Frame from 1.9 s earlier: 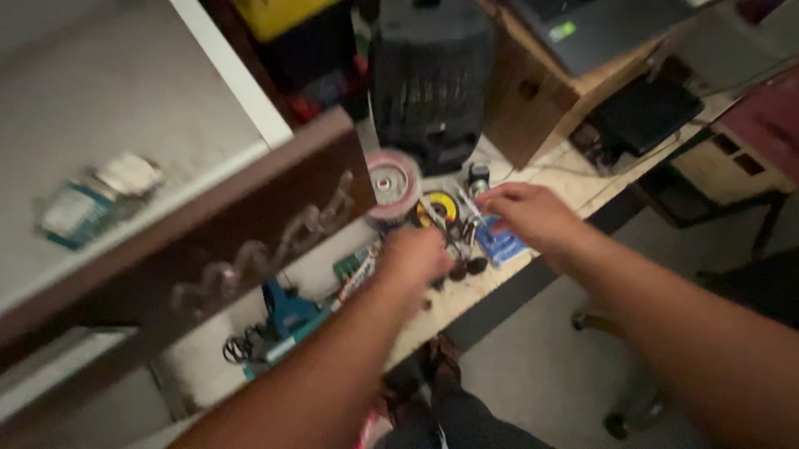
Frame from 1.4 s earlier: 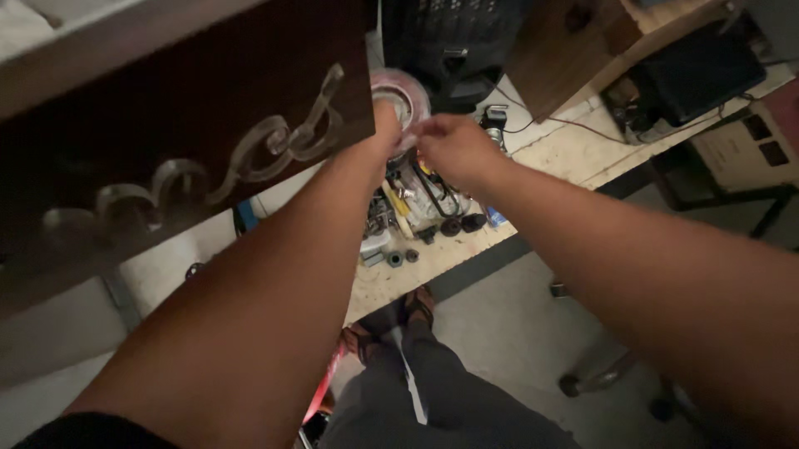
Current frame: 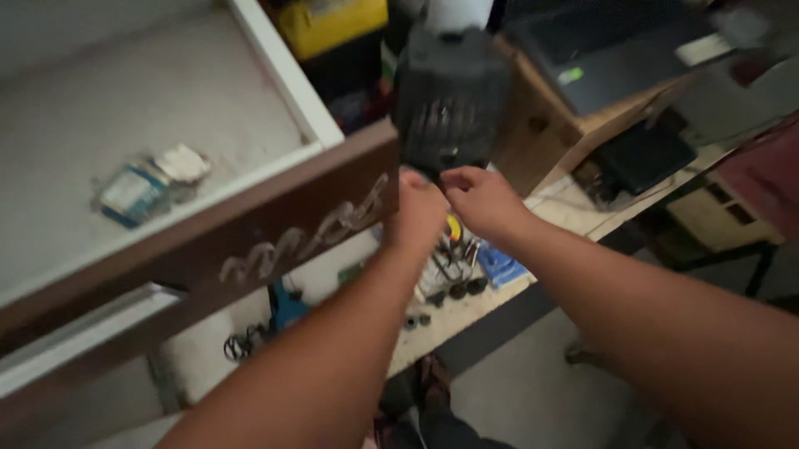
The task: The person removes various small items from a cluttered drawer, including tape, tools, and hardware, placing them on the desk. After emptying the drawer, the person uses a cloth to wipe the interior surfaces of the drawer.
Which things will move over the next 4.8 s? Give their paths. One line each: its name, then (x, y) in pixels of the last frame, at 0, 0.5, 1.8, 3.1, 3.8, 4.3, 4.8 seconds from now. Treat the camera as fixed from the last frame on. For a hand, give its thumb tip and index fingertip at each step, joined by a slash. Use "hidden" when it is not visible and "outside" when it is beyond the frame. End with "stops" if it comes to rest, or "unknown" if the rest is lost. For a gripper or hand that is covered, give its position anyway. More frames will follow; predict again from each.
small blue and white packet: (131, 196) (131, 196) (129, 164) outside (545, 183) (401, 298) (391, 305)
left hand: (431, 183)/(422, 177) outside (44, 241)/(61, 144) outside (559, 222)/(508, 179) (404, 323)/(386, 297) (389, 321)/(372, 290)
right hand: (448, 191)/(442, 179) outside (156, 139)/(127, 112) outside (562, 159)/(548, 169) (427, 287)/(428, 288) (423, 299)/(426, 286)

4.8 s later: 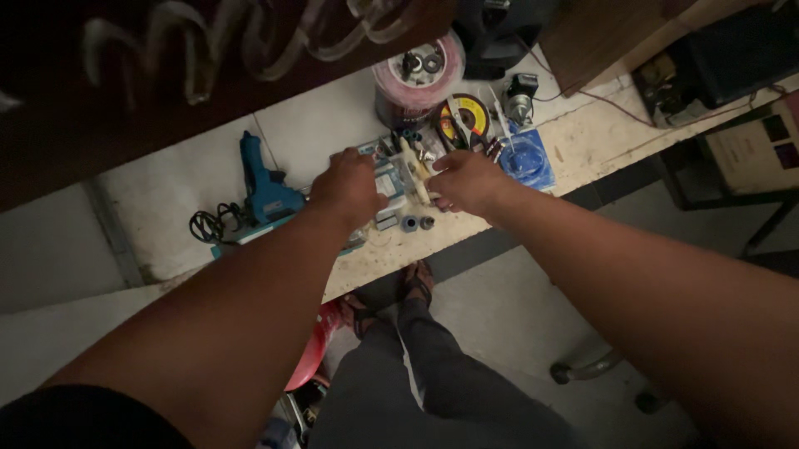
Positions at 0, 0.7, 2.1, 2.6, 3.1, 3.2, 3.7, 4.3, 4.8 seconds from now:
small blue and white packet: (390, 185) (382, 160) stops
left hand: (385, 202)/(369, 165) (382, 174)/(378, 148) outside outside outside outside outside outside outside
right hand: (429, 183)/(434, 171) (442, 148)/(447, 135) unknown

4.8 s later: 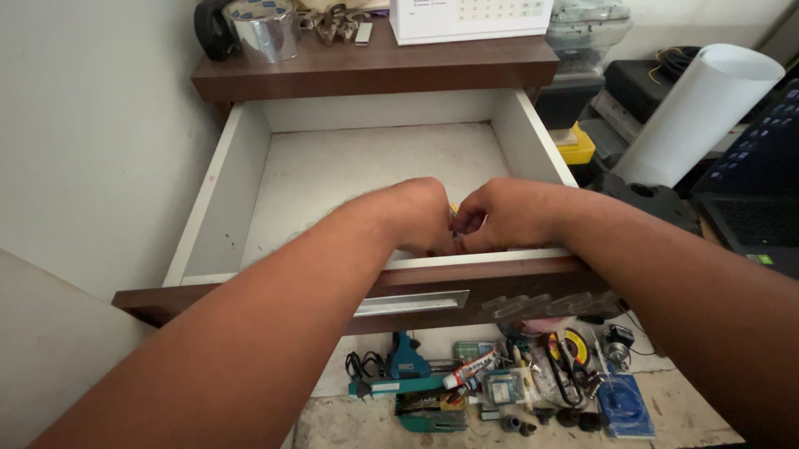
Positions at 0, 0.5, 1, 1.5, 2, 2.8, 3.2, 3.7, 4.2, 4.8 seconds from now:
silver staple strips: (454, 234) (455, 232) (454, 230) (450, 213) (486, 171) outside (607, 350) hidden hidden hidden
left hand: (446, 259)/(437, 243) (450, 258)/(436, 233) (451, 252)/(439, 231) (448, 242)/(437, 224) (489, 190)/(472, 181) outside/(789, 299) (618, 349)/(603, 336) (549, 323)/(540, 314) (565, 332)/(555, 320) outside
right hand: (461, 249)/(461, 233) (464, 243)/(460, 227) (466, 237)/(457, 223) (462, 222)/(457, 209) (501, 175)/(490, 168) outside (621, 360)/(611, 347) (569, 339)/(560, 323) (580, 336)/(579, 340) (745, 241)/(727, 221)

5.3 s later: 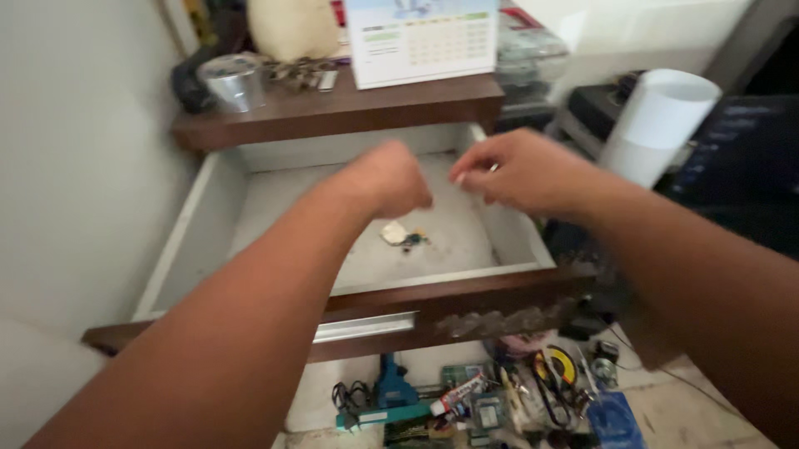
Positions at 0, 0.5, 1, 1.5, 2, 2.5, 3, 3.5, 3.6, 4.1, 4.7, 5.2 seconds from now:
bunch of white scrap and small parts: (401, 236) (406, 232) (411, 216) (415, 200) (419, 184) (427, 177) (646, 152) (652, 345) (595, 358) hidden hidden hidden
left hand: (434, 201)/(417, 195) (405, 244)/(385, 227) (396, 242)/(389, 226) (402, 244)/(389, 232) (414, 192)/(409, 215) (432, 183)/(429, 180) (651, 138)/(635, 156) (681, 347)/(670, 341) (619, 362)/(611, 352) (545, 319)/(539, 315) (556, 315)/(551, 312) (557, 345)/(553, 344)
right hand: (465, 178)/(459, 178) (411, 238)/(417, 221) (412, 242)/(412, 227) (419, 238)/(423, 226) (424, 184)/(428, 177) (433, 177)/(434, 177) (661, 141)/(638, 143) (694, 353)/(678, 354) (657, 381)/(645, 379) (613, 406)/(601, 404) (604, 392)/(593, 391) (597, 325)/(590, 324)

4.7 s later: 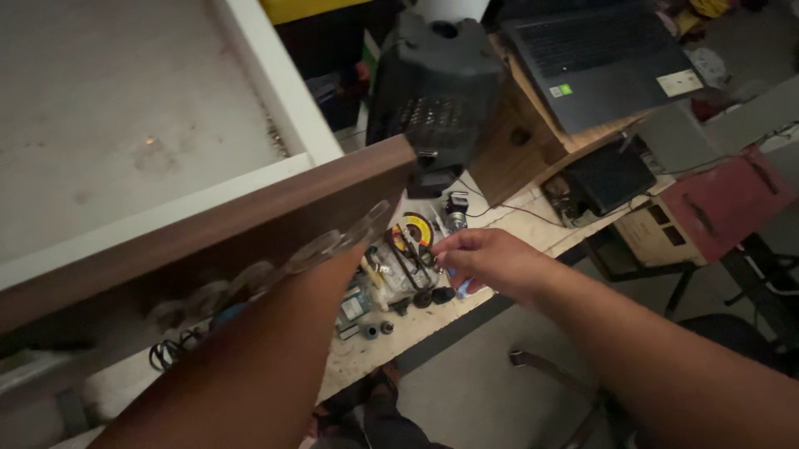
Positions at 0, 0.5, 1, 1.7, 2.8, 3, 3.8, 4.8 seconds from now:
left hand: (387, 170)/(382, 168) (389, 217)/(386, 215) outside/(250, 436) unknown
right hand: (444, 258)/(433, 256) (428, 190)/(421, 187) unknown

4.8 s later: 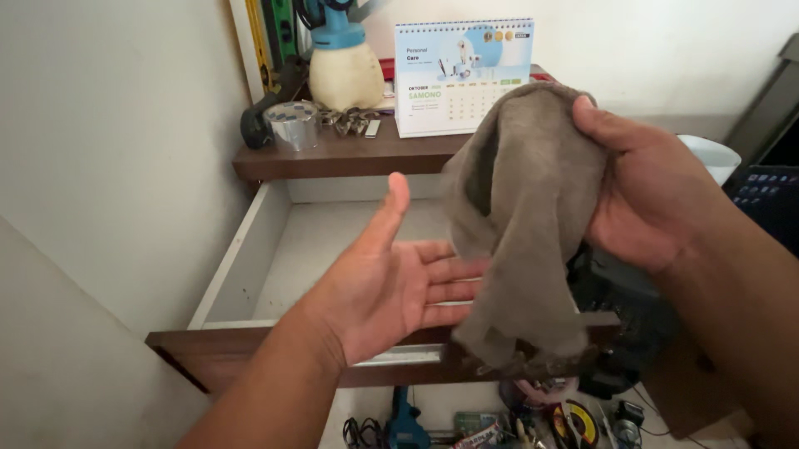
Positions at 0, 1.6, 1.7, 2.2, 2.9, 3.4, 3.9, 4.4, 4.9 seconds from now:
grey cloth: (524, 218) (379, 196) (396, 216) (353, 203) (295, 243) (327, 265) (350, 221) (474, 232) (462, 236)
left hand: (394, 185)/(479, 253) (340, 148)/(325, 148) (392, 179)/(363, 157) (358, 180)/(357, 159) (301, 195)/(264, 161) (338, 266)/(321, 240) (365, 225)/(351, 209) (463, 223)/(476, 203) (468, 218)/(477, 207)
right hand: (584, 94)/(530, 83) (442, 155)/(442, 165) (420, 168)/(418, 183) (466, 188)/(466, 182) (482, 213)/(474, 205) (512, 242)/(503, 227) (529, 245)/(516, 224) stops

